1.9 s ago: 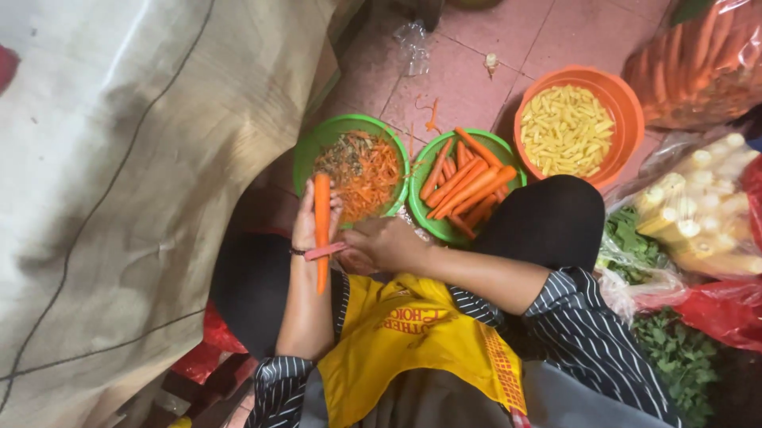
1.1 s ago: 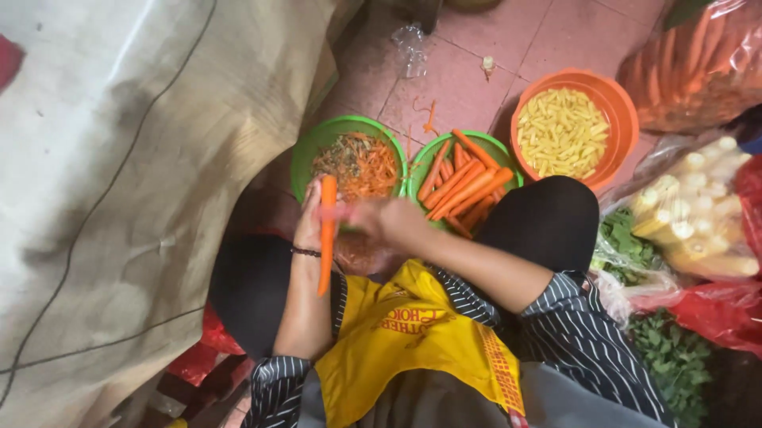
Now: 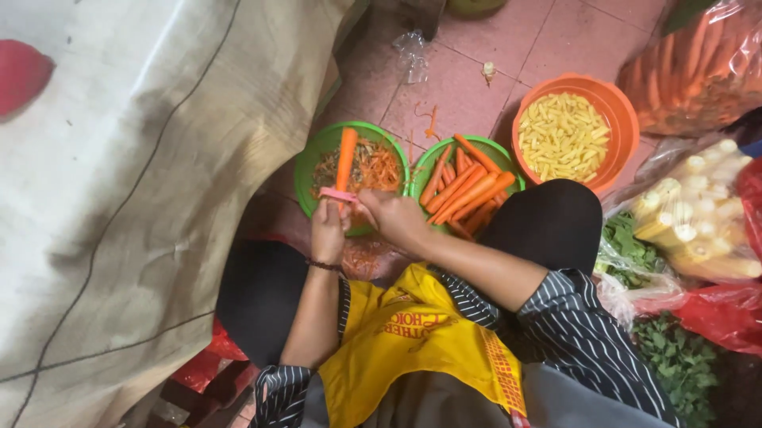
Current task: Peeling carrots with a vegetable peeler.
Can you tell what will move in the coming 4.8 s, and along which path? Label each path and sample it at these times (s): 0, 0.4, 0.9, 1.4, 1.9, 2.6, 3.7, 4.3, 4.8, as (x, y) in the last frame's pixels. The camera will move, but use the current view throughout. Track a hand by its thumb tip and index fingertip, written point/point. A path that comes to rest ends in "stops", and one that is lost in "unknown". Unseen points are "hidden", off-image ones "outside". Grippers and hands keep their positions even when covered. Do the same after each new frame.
pink vegetable peeler: (343, 196) (381, 133) (352, 160) (362, 155) (378, 134) (350, 176) (347, 179) (383, 124) (345, 185)
carrot: (345, 170) (358, 176) (350, 172) (345, 172) (359, 186) (350, 179) (341, 182) (360, 186) (330, 183)
left hand: (331, 196)/(345, 195) (340, 203)/(347, 189) (331, 200)/(341, 183) (326, 199)/(337, 181) (348, 209)/(360, 196) (335, 203)/(346, 187) (330, 204)/(334, 187) (342, 210)/(350, 190) (330, 198)/(334, 185)
right hand: (362, 198)/(368, 195) (392, 146)/(398, 141) (368, 171)/(373, 163) (375, 169)/(379, 167) (372, 157)/(381, 146) (365, 194)/(366, 185) (369, 186)/(370, 181) (388, 136)/(390, 129) (360, 193)/(365, 184)

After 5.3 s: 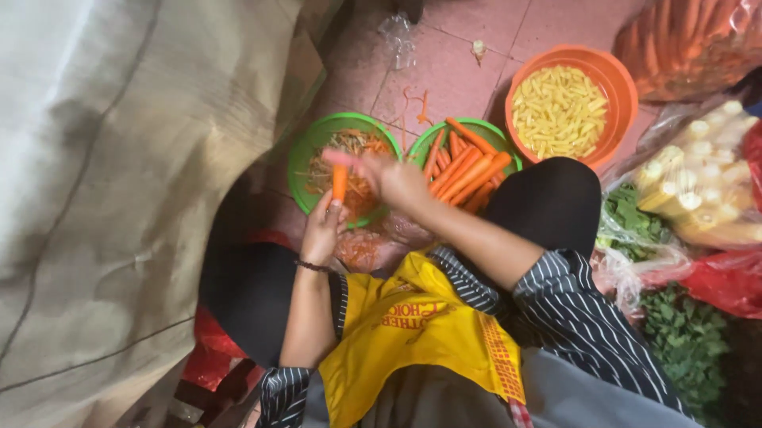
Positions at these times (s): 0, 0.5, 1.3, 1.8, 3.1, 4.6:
pink vegetable peeler: (345, 159) (361, 144) (389, 215) (484, 167) (420, 206) (376, 124)
carrot: (339, 185) (344, 206) (359, 216) (446, 141) (450, 167) (450, 167)
carrot: hidden hidden hidden hidden (413, 234) (357, 202)
left hand: (338, 202)/(342, 187) (333, 201)/(359, 203) (307, 193)/(319, 188) (348, 218)/(307, 199) (394, 234)/(397, 209) (349, 216)/(351, 197)
right hand: (361, 171)/(366, 161) (369, 152)/(375, 145) (383, 243)/(378, 237) (477, 191)/(475, 169) (435, 225)/(425, 224) (385, 146)/(396, 141)

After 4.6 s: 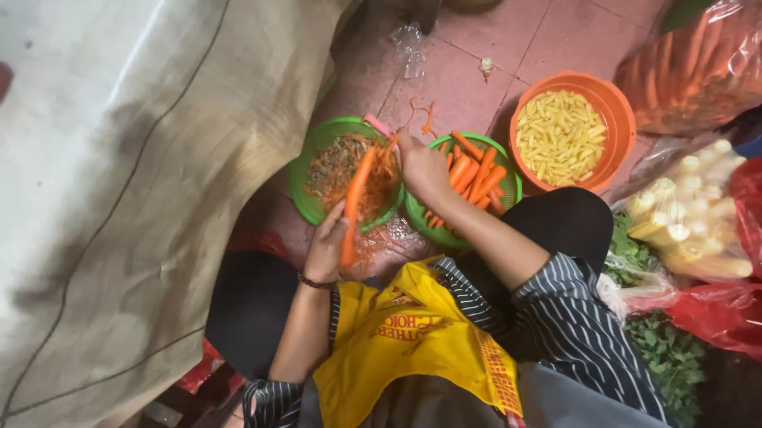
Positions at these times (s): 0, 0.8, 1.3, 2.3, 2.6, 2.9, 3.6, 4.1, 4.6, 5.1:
pink vegetable peeler: (380, 128) (380, 135) (384, 138) (346, 208) (375, 150) (367, 148) (344, 205) (346, 190) (364, 154) (372, 145)
carrot: (355, 204) (348, 204) (345, 204) (335, 200) (347, 205) (350, 207) (337, 201) (344, 201) (348, 211) (345, 205)
right hand: (388, 151)/(398, 146) (391, 150)/(397, 143) (396, 154)/(405, 149) (368, 206)/(375, 200) (392, 165)/(396, 162) (381, 168)/(389, 163) (362, 210)/(368, 200) (363, 203)/(371, 196) (379, 175)/(385, 173) (380, 163)/(388, 153)

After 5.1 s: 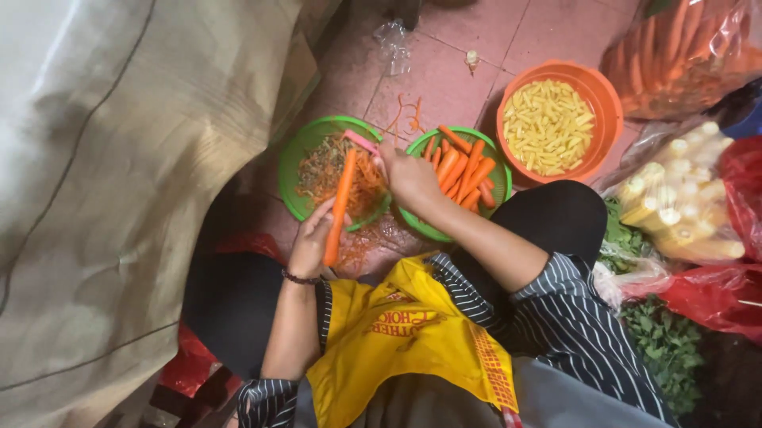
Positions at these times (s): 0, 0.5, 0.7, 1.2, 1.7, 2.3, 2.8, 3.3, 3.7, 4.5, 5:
pink vegetable peeler: (366, 145) (366, 166) (370, 166) (394, 145) (379, 176) (412, 139) (400, 162) (391, 143) (390, 137) (388, 133) (386, 140)
carrot: (341, 206) (345, 199) (362, 204) (354, 205) (347, 195) (390, 188) (390, 203) (373, 192) (368, 192) (359, 195) (353, 197)
left hand: (331, 216)/(339, 200) (344, 203)/(350, 190) (356, 210)/(365, 198) (344, 210)/(358, 200) (309, 188)/(320, 184) (370, 212)/(383, 209) (379, 217)/(391, 209) (354, 208)/(366, 199) (348, 206)/(362, 197) (346, 210)/(359, 200) (338, 205)/(350, 194)
right hand: (373, 163)/(382, 153) (378, 183)/(386, 175) (379, 179)/(387, 167) (402, 160)/(411, 158) (378, 206)/(380, 190) (397, 163)/(408, 154) (389, 172)/(396, 156) (407, 163)/(409, 155) (405, 157)/(410, 153) (401, 156)/(403, 152) (400, 157)/(401, 154)

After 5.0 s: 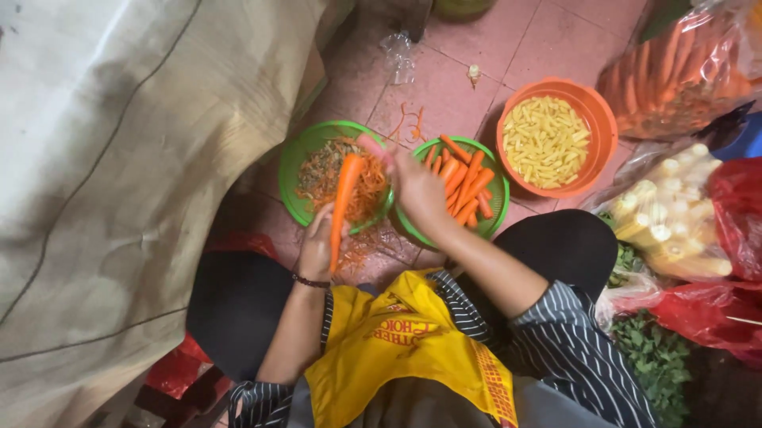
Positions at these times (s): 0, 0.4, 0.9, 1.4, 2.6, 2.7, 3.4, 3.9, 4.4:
pink vegetable peeler: (376, 150) (378, 148) (344, 192) (336, 211) (341, 203) (361, 151) (340, 203) (336, 207) (331, 211)
carrot: (342, 204) (347, 198) (331, 194) (333, 199) (337, 191) (347, 190) (334, 193) stops
left hand: (327, 212)/(339, 202) (329, 213)/(343, 206) (320, 207)/(335, 196) (318, 209)/(334, 199) (331, 216)/(340, 207) (336, 218)/(345, 204) (330, 222)/(335, 217) (325, 219)/(334, 208) (325, 218)/(339, 209)
right hand: (390, 167)/(391, 164) (394, 162)/(398, 157) (372, 195)/(377, 194) (361, 211)/(365, 207) (367, 213)/(361, 203) (385, 175)/(380, 164) (365, 203)/(363, 189) (358, 211)/(365, 204) (352, 216)/(359, 208)

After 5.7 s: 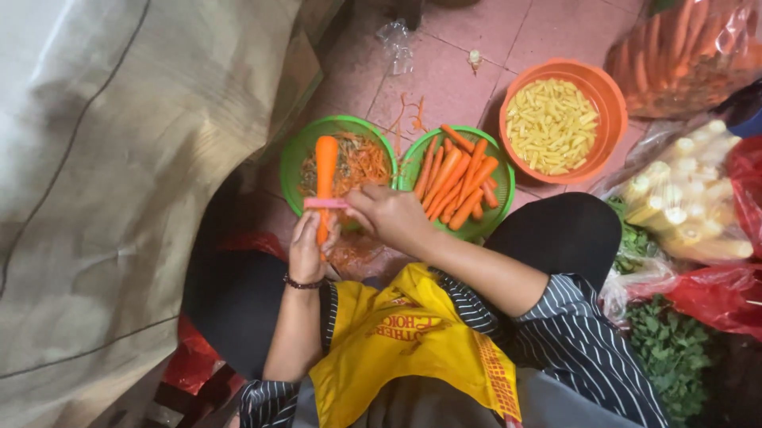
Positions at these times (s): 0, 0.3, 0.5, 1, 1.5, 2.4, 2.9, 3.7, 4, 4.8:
pink vegetable peeler: (329, 203) (357, 137) (336, 163) (361, 146) (364, 147) (504, 99) (469, 166) (458, 158) (376, 231) (347, 175)
carrot: (325, 187) (329, 191) (329, 191) (314, 188) (319, 189) (459, 154) (434, 180) stops
carrot: hidden hidden hidden hidden hidden hidden (472, 205) (454, 208) (344, 207) (346, 182)
left hand: (317, 215)/(328, 199) (317, 212)/(332, 192) (312, 209)/(326, 193) (304, 210)/(325, 194) (310, 210)/(327, 212) (330, 213)/(329, 206) (324, 216)/(305, 200) (363, 221)/(368, 213) (359, 213)/(365, 205) (342, 217)/(337, 189)
right hand: (349, 207)/(357, 201) (371, 156)/(374, 150) (351, 185)/(356, 174) (370, 170)/(377, 150) (366, 171)/(367, 162) (475, 121)/(482, 116) (478, 192)/(483, 187) (447, 195)/(469, 183) (385, 243)/(386, 223) (366, 185)/(372, 182)

